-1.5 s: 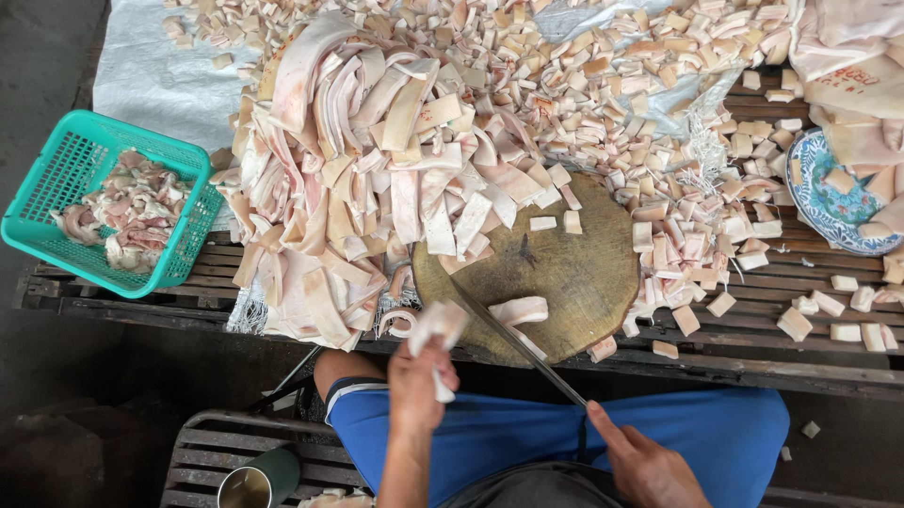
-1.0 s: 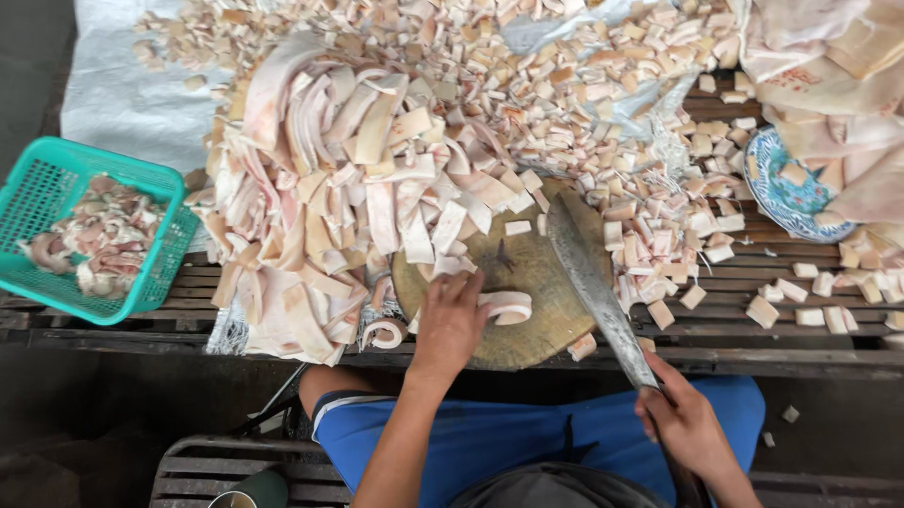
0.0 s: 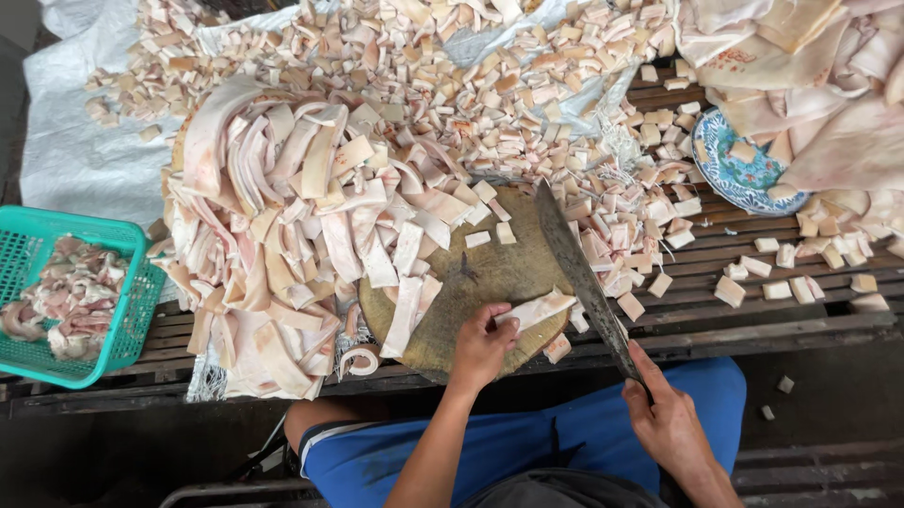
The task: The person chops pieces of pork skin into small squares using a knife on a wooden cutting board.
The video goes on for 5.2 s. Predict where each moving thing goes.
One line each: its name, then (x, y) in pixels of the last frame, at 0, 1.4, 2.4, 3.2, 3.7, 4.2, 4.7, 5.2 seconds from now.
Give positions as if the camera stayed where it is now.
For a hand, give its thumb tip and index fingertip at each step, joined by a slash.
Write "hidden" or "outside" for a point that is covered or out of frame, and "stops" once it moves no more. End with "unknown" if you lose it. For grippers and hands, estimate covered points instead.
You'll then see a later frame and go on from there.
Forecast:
large steel knife: (585, 282) (564, 298) (537, 316) (601, 269) (592, 272) (552, 289) (546, 290) (536, 302)
pale pork skin strip: (425, 299) (425, 299) (425, 299) (477, 293) (534, 296) (532, 301) (531, 309) (528, 314)
long pork skin strip: (403, 317) (403, 317) (408, 291) (433, 290) (444, 304) stops
left hand: (516, 318)/(511, 307) (528, 322)/(517, 306) (454, 326)/(409, 297) (487, 307)/(471, 270) (518, 299)/(517, 286) (509, 316)/(504, 297) (518, 317)/(514, 301) (521, 319)/(512, 312)
right hand: (627, 386)/(637, 343) (622, 400)/(625, 358) (629, 428)/(618, 376) (645, 383)/(655, 339) (639, 387)/(651, 340) (626, 406)/(614, 352) (620, 407)/(611, 355) (617, 414)/(607, 361)

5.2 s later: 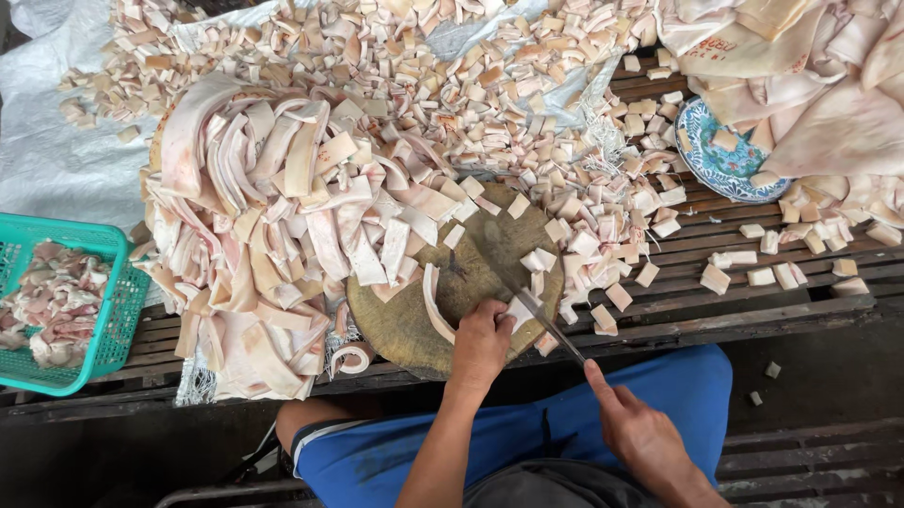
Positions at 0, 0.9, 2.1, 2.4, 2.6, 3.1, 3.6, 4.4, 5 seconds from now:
large steel knife: (525, 299) (541, 295) (635, 216) (563, 264) (625, 210) (605, 229) (603, 235) (531, 291) (536, 298)
long pork skin strip: (432, 305) (418, 286) (522, 308) (519, 306) (521, 306) (519, 310) (517, 310) (509, 317) (517, 303)
left hand: (511, 317)/(502, 310) (467, 316)/(420, 294) (494, 332)/(484, 308) (492, 326)/(488, 316) (491, 327)/(486, 313) (492, 332)/(493, 321) (497, 326)/(496, 316) (494, 323)/(494, 319) (472, 312)/(469, 305)
right hand: (608, 408)/(597, 356) (640, 419)/(628, 364) (666, 385)/(689, 353) (638, 387)/(633, 339) (666, 380)/(686, 345) (656, 387)/(673, 350) (650, 395)/(666, 362) (620, 410)/(613, 361) (621, 422)/(619, 372)

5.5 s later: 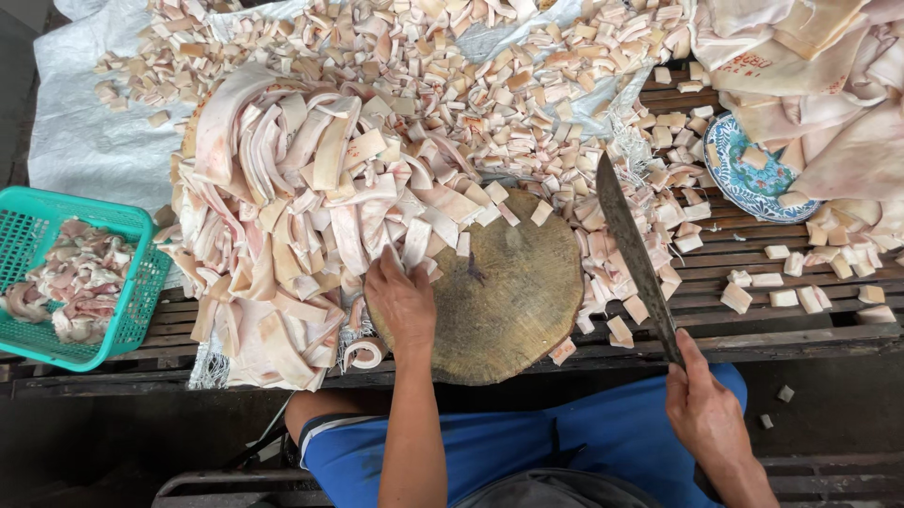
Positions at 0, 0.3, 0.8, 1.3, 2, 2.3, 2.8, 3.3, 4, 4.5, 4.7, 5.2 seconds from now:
large steel knife: (634, 254) (604, 284) (621, 265) (598, 275) (549, 308) (613, 284) (542, 337) (624, 264) (597, 276) (604, 275) (615, 270) (614, 249)
short white pork skin strip: (415, 243) (416, 240) (518, 271) (538, 316) (536, 321) (530, 324) (520, 337) hidden hidden hidden hidden hidden
flat white pork skin strip: hidden hidden (438, 227) (438, 227) (438, 227) (438, 227) (438, 227) hidden hidden hidden (531, 281) (533, 323)
left hand: (418, 269)/(383, 248) (420, 268)/(400, 248) (483, 303)/(479, 267) (527, 343)/(515, 326) (532, 334)/(519, 324) (534, 349)/(513, 327) (449, 258)/(428, 236) (434, 223)/(427, 212) (460, 237)/(437, 208) (421, 221)/(423, 210) (493, 292)/(500, 276) (517, 357)/(521, 335)
right hand: (670, 373)/(685, 331) (647, 391)/(662, 348) (650, 385)/(671, 345) (638, 405)/(641, 379) (629, 419)/(622, 367) (644, 425)/(662, 387) (634, 449)/(628, 397) (672, 381)/(683, 336) (634, 382)/(645, 345) (642, 388)/(650, 347) (648, 396)/(660, 353) (666, 417)/(687, 386)

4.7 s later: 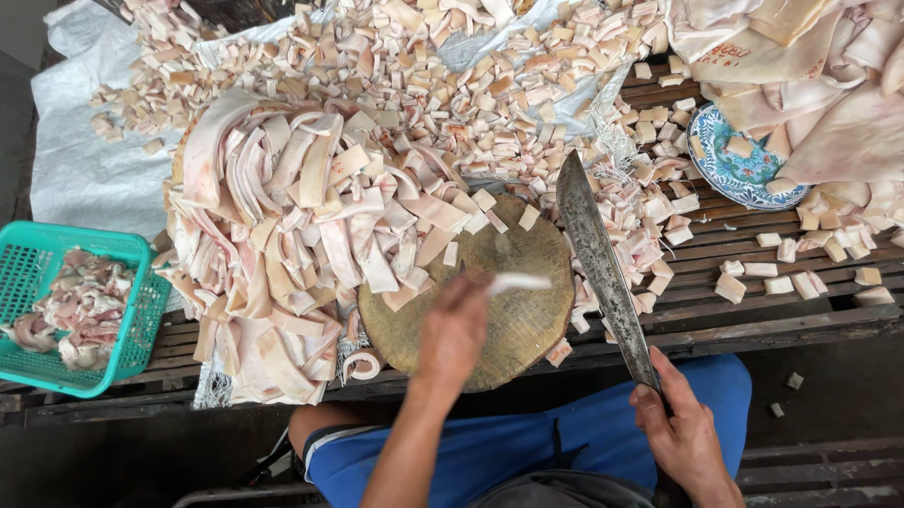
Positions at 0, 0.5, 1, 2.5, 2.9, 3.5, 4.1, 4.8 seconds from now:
large steel knife: (603, 268) (599, 248) (578, 272) (553, 289) (526, 312) (603, 268) (613, 264) (544, 303)
flat white pork skin strip: (517, 284) (523, 324) (521, 330) (514, 334) (502, 333) hidden hidden hidden
wide pork skin strip: (436, 213) (436, 213) (436, 213) (436, 213) (436, 213) (457, 211) (475, 249) (523, 330)
left hand: (479, 296)/(485, 280) (509, 360)/(512, 337) (507, 358)/(499, 325) (512, 349)/(502, 334) (467, 320)/(454, 304) (460, 239)/(446, 198) (463, 265)/(459, 244) (513, 356)/(507, 326)
right hand: (641, 393)/(651, 349) (657, 414)/(676, 382) (657, 414)/(664, 372) (645, 425)/(648, 381) (623, 429)/(608, 374) (658, 382)/(661, 335) (653, 391)/(667, 344) (630, 415)/(619, 365)

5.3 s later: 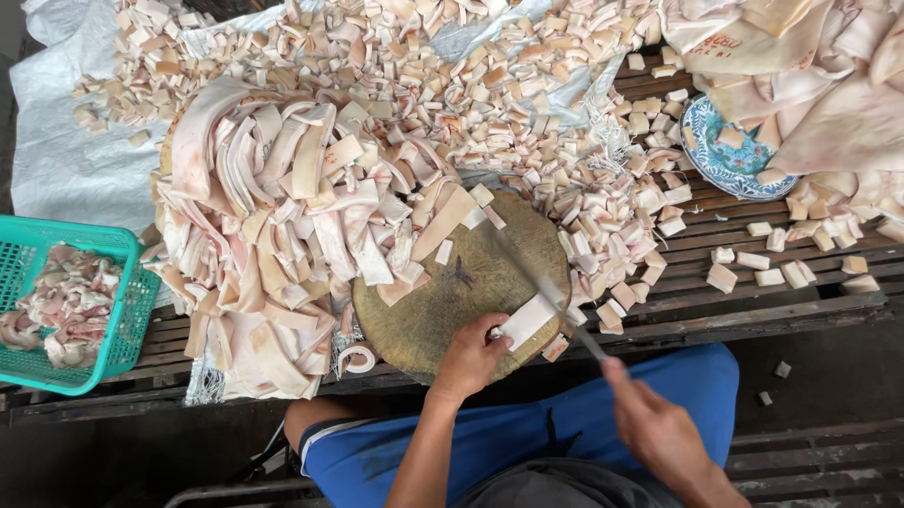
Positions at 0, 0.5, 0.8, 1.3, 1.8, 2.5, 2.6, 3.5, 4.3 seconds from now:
large steel knife: (547, 289) (539, 311) (562, 266) (549, 287) (545, 307) (588, 252) (589, 251) (565, 277) (644, 233)
pinkish pork skin strip: hidden hidden hidden hidden hidden hidden hidden (408, 297) (532, 304)
left hand: (509, 337)/(503, 317) (509, 337)/(500, 324) (508, 331)/(501, 327) (506, 329)/(500, 325) (488, 322)/(480, 313) (442, 198)/(430, 176) (432, 200)/(427, 175) (437, 306)/(435, 307) (517, 335)/(510, 297)
right hand: (619, 398)/(617, 356) (613, 410)/(605, 368) (650, 412)/(659, 368) (650, 416)/(647, 371) (635, 427)/(632, 376) (649, 356)/(650, 312) (648, 355)/(651, 312) (624, 383)/(628, 340) (655, 391)/(671, 357)

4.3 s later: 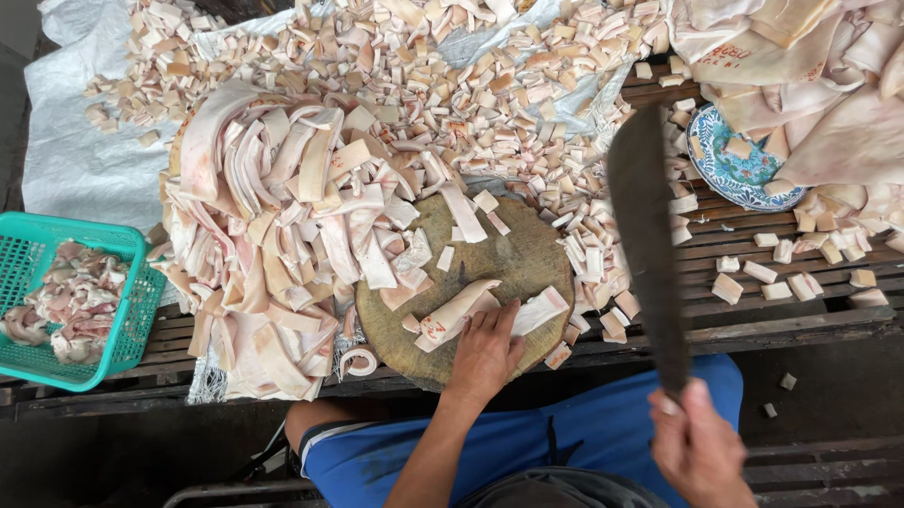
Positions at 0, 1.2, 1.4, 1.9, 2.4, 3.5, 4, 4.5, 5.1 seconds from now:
large steel knife: (651, 240) (560, 285) (609, 238) (646, 247) (675, 247) (571, 280) (557, 299) (547, 298) (544, 311)
pinkish pork skin strip: (537, 310) (542, 310) (602, 262) (602, 262) (650, 271) (537, 311) (543, 316) (543, 307) (542, 296)
tapered pork skin strip: (455, 310) (455, 310) (455, 310) (455, 310) (455, 310) (455, 310) (455, 310) (455, 310) (459, 292)
left hand: (520, 339)/(514, 301) (529, 331)/(521, 311) (543, 329)/(526, 298) (611, 297)/(585, 253) (599, 280)/(591, 272) (532, 338)/(528, 327) (544, 331)/(538, 318) (547, 325)/(538, 314) (466, 323)/(440, 295)
right hand: (660, 400)/(677, 366) (637, 399)/(629, 347) (671, 397)/(687, 356) (675, 386)/(693, 346) (690, 384)/(711, 345) (637, 406)/(636, 361) (627, 414)/(625, 366) (613, 412)/(610, 361) (626, 418)/(614, 369)

